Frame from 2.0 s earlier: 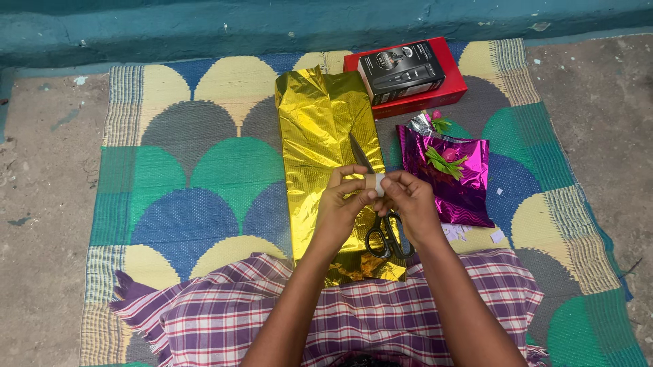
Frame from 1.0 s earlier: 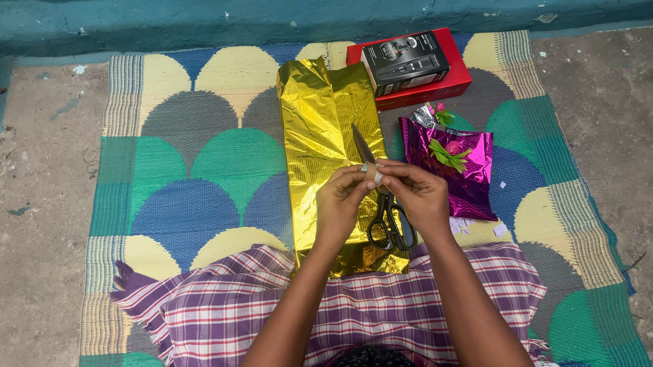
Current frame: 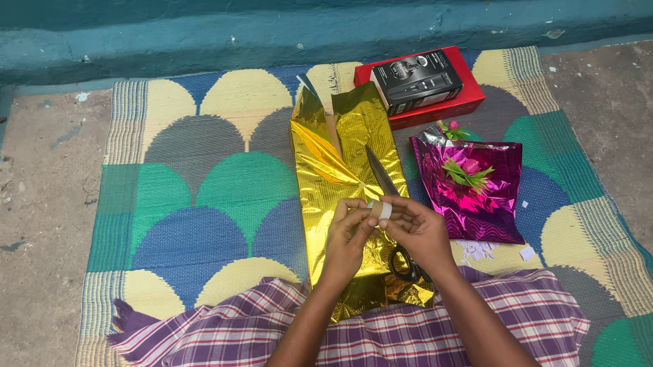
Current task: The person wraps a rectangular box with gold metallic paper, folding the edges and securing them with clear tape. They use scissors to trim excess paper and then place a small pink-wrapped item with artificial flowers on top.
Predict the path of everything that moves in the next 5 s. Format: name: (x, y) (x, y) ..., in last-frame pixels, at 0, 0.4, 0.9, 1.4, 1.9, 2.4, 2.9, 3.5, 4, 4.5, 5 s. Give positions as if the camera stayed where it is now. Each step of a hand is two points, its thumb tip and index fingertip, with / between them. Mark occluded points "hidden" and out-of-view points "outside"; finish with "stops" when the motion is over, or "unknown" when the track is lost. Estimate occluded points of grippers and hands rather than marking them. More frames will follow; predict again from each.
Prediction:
pink metallic wrapping paper: (470, 190) (470, 190) (470, 190) (448, 207) (438, 193) (431, 178) (433, 184) (430, 183) (430, 185) (425, 188) (433, 187)
pink artificial flower with green leaves: (454, 131) (454, 131) (454, 131) (454, 131) (454, 131) (432, 129) (454, 151) (447, 172) stops
pink artificial flower with green leaves: (467, 173) (448, 181) (425, 189) (406, 196) (398, 189) (398, 181) (398, 178) (400, 176) (402, 178) (406, 177) (411, 175)
red box: (420, 89) (420, 89) (420, 89) (420, 89) (420, 89) (420, 89) (420, 89) (396, 97) (395, 98) (403, 102) (406, 112)
black trimmer box: (416, 82) (416, 82) (416, 82) (416, 82) (416, 82) (416, 82) (416, 82) (416, 82) (398, 83) (396, 82) (402, 97)
left hand: (375, 219)/(381, 214) (374, 224)/(379, 220) (371, 216)/(377, 215) (438, 230)/(430, 222) (427, 225)/(416, 212) (429, 203)/(419, 199) (423, 198)/(418, 193) (423, 197)/(420, 193) (426, 197)/(422, 196) (429, 196)/(426, 193) (434, 193)/(427, 191)
right hand: (384, 223)/(384, 198) (391, 212)/(383, 206) (408, 217)/(410, 199) (430, 203)/(428, 187) (444, 152)/(442, 149) (428, 140)/(439, 126) (457, 158)/(456, 139) (462, 96)/(465, 106) (448, 103)/(450, 110) (457, 120)/(463, 124) (470, 142)/(474, 142)

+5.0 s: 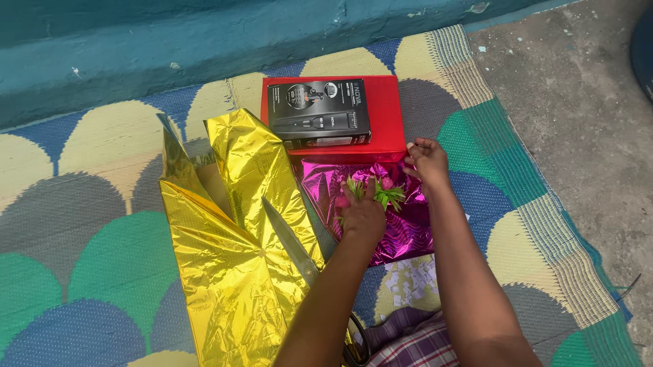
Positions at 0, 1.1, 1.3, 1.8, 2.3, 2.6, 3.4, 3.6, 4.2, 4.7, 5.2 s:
pink metallic wrapping paper: (373, 209) (371, 257) stops
pink artificial flower with green leaves: (349, 197) (334, 268) stops
red box: (335, 119) (312, 205) stops
black trimmer box: (318, 112) (289, 197) stops
left hand: (376, 216)/(369, 212) outside outside outside outside outside outside outside outside outside outside
right hand: (411, 146)/(416, 143) outside/(314, 356) outside outside outside outside outside outside outside outside outside

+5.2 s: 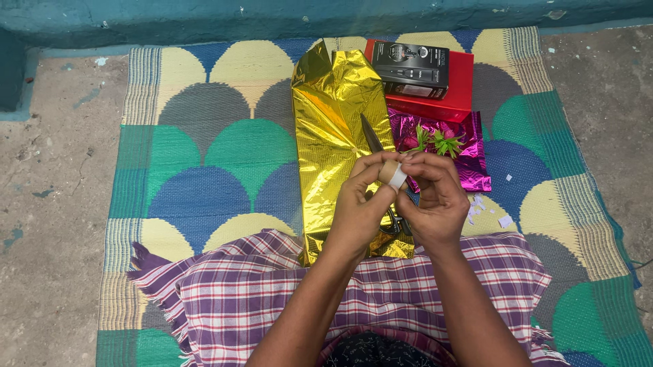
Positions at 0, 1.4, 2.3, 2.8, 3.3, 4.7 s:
small roll of clear tape: (393, 175) (375, 170) (369, 186) (352, 186) (344, 175) (331, 156)
black-handled scissors: (387, 174) (387, 174) (387, 174) (390, 175) (398, 188) (403, 212)
left hand: (394, 189)/(405, 172) (374, 185)/(373, 175) (382, 194)/(362, 176) (358, 181)/(363, 180) (356, 161)/(358, 166) (333, 141)/(342, 142)
right hand: (394, 189)/(404, 168) (393, 175)/(397, 169) (395, 172)/(395, 166) (388, 211)/(405, 196) (409, 214)/(411, 214) (439, 264)/(432, 246)

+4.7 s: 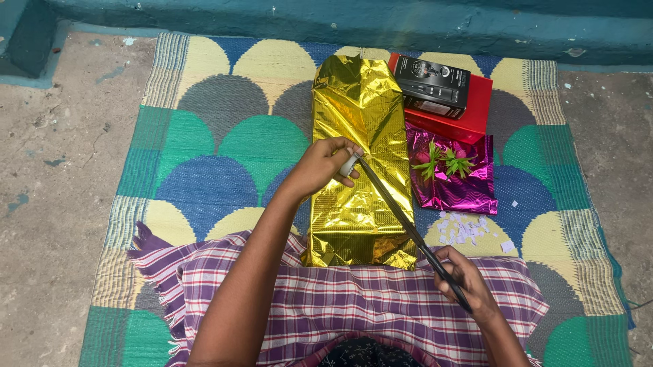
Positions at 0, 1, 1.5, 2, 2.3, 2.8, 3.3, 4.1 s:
small roll of clear tape: (346, 165) (345, 172) (379, 189) (380, 193) (378, 197) (374, 198) (371, 193) (391, 194)
black-handled scissors: (410, 228) (428, 225) (432, 196) (419, 204) (416, 203) (418, 208) (418, 208) hidden
left hand: (350, 151)/(359, 153) (342, 162)/(350, 142) (374, 187)/(376, 147) (374, 191)/(375, 152) (374, 199)/(383, 160) (377, 198)/(385, 165) (374, 189)/(366, 163) (350, 171)/(348, 167)
right hand: (441, 284)/(435, 265) (436, 264)/(440, 259) (427, 222)/(444, 214) (414, 225)/(429, 214) (414, 213)/(419, 207) (392, 164)/(392, 157) (397, 160)/(400, 159) (387, 204)/(394, 173)

